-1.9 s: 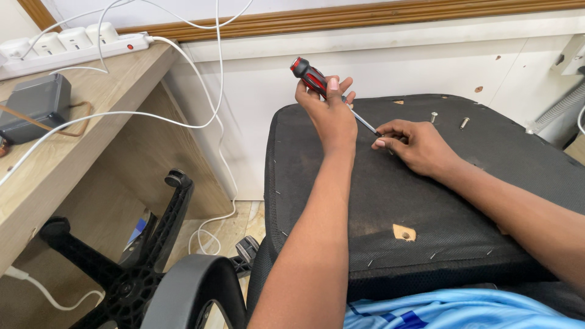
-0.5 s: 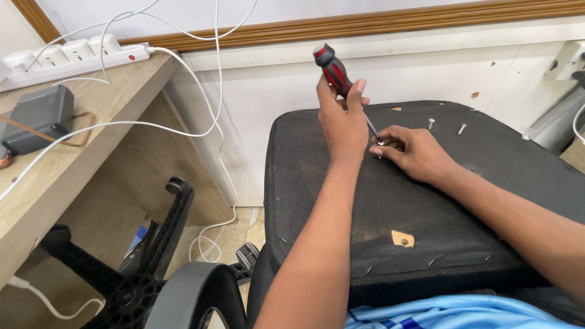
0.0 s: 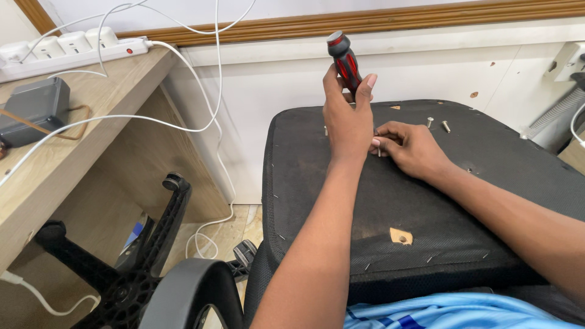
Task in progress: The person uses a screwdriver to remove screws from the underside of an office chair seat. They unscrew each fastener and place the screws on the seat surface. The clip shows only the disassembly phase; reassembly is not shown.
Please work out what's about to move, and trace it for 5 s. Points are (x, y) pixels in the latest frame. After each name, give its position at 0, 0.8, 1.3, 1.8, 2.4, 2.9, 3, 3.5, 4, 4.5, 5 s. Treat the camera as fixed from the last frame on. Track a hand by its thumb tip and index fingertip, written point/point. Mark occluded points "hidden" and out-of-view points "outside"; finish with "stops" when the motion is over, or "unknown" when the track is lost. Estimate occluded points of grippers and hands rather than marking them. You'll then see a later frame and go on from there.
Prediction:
red and black screwdriver: (353, 80) (344, 89) (339, 92) (367, 94) (383, 89) (390, 88) (389, 87) (373, 91) (382, 87) (378, 90) (368, 94)
left hand: (373, 79)/(341, 65) (356, 84)/(344, 78) (352, 86)/(341, 81) (382, 95)/(367, 81) (391, 98)/(379, 84) (397, 104)/(379, 93) (396, 100)/(379, 88) (391, 92)/(383, 78) (390, 98)/(378, 83) (392, 103)/(372, 89) (389, 92)/(380, 88)
right hand: (375, 141)/(373, 141) (365, 156)/(362, 146) (387, 156)/(382, 149) (382, 144)/(382, 139) (382, 144)/(380, 136) (385, 139)/(383, 134) (384, 137)/(378, 130) (380, 139)/(375, 130) (380, 136)/(379, 130) (381, 137)/(380, 134) (380, 140)/(376, 135)

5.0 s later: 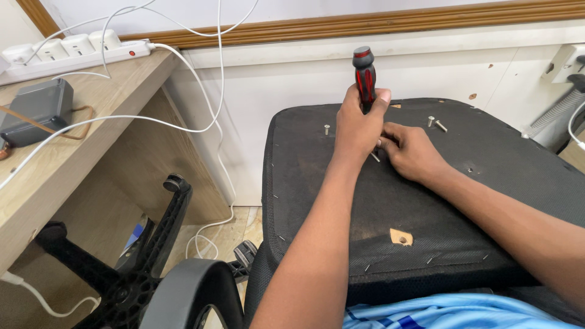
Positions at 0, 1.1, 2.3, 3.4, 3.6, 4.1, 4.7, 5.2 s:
red and black screwdriver: (367, 94) (372, 98) (382, 91) (381, 95) (379, 93) (382, 94) (367, 97) (389, 91)
left hand: (388, 92)/(379, 89) (393, 102)/(379, 93) (391, 97)/(388, 76) (394, 105)/(386, 96) (392, 94)/(384, 73) (397, 101)/(382, 89) (385, 97)/(371, 94) (396, 104)/(382, 86)
right hand: (380, 141)/(375, 135) (379, 142)/(377, 141) (385, 140)/(381, 131) (388, 135)/(385, 131) (387, 137)/(385, 128) (386, 137)/(385, 129) (379, 141)/(383, 136) (386, 135)/(382, 131)

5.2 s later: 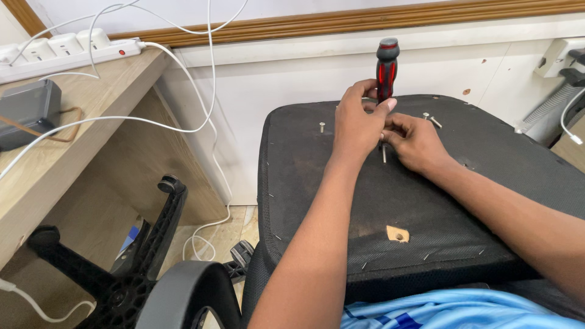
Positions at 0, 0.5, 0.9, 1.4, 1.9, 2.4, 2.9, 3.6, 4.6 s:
red and black screwdriver: (385, 89) (377, 92) (371, 95) (374, 89) (375, 90) (377, 91) (377, 92) (384, 90) (376, 91)
left hand: (392, 101)/(378, 83) (394, 91)/(382, 75) (389, 93)/(383, 87) (386, 88)/(378, 70) (388, 100)/(374, 93) (389, 107)/(372, 102) (395, 98)/(382, 94) (397, 96)/(387, 92) (391, 88)/(390, 80)

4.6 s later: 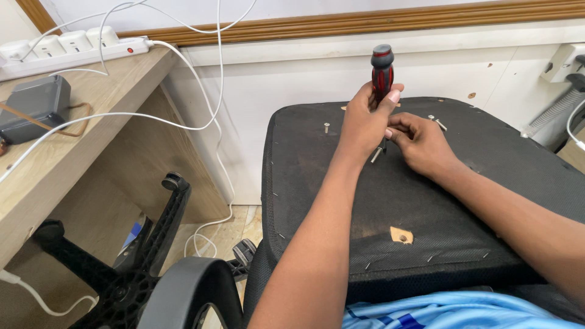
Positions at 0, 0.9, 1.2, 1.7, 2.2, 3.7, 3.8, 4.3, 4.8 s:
red and black screwdriver: (382, 92) (391, 87) (386, 90) (391, 90) (379, 94) (380, 91) (379, 93) (394, 90) (386, 91)
silver screw: (376, 155) (376, 155) (376, 155) (376, 155) (376, 155) (391, 152) stops
left hand: (397, 89)/(396, 81) (394, 94)/(388, 76) (396, 92)/(386, 81) (391, 89)/(380, 67) (391, 89)/(373, 69) (394, 86)/(377, 74) (393, 91)/(377, 80) (400, 94)/(394, 74) (399, 86)/(391, 68)

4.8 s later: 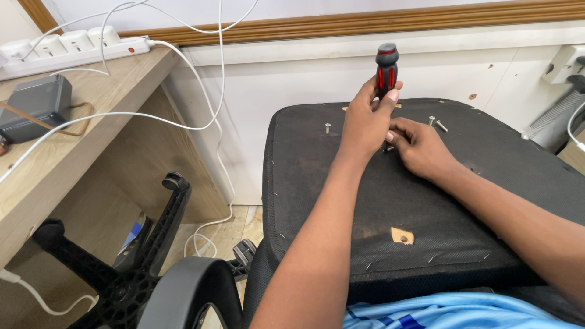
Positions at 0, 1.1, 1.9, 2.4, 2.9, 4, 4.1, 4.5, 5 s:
left hand: (399, 86)/(391, 68) (397, 96)/(382, 90) (398, 75)/(395, 75) (398, 89)/(386, 81) (402, 102)/(385, 94) (401, 90)/(396, 75) (403, 93)/(393, 83) (408, 94)/(397, 82) (408, 96)/(389, 85)

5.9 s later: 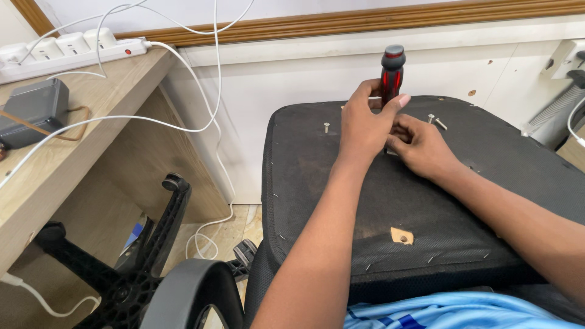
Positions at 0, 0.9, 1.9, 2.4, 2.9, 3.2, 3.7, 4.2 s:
left hand: (406, 98)/(389, 88) (406, 102)/(389, 104) (406, 101)/(389, 100) (403, 101)/(388, 93) (408, 95)/(395, 85) (403, 103)/(389, 96) (409, 96)/(396, 80) (405, 92)/(393, 78)

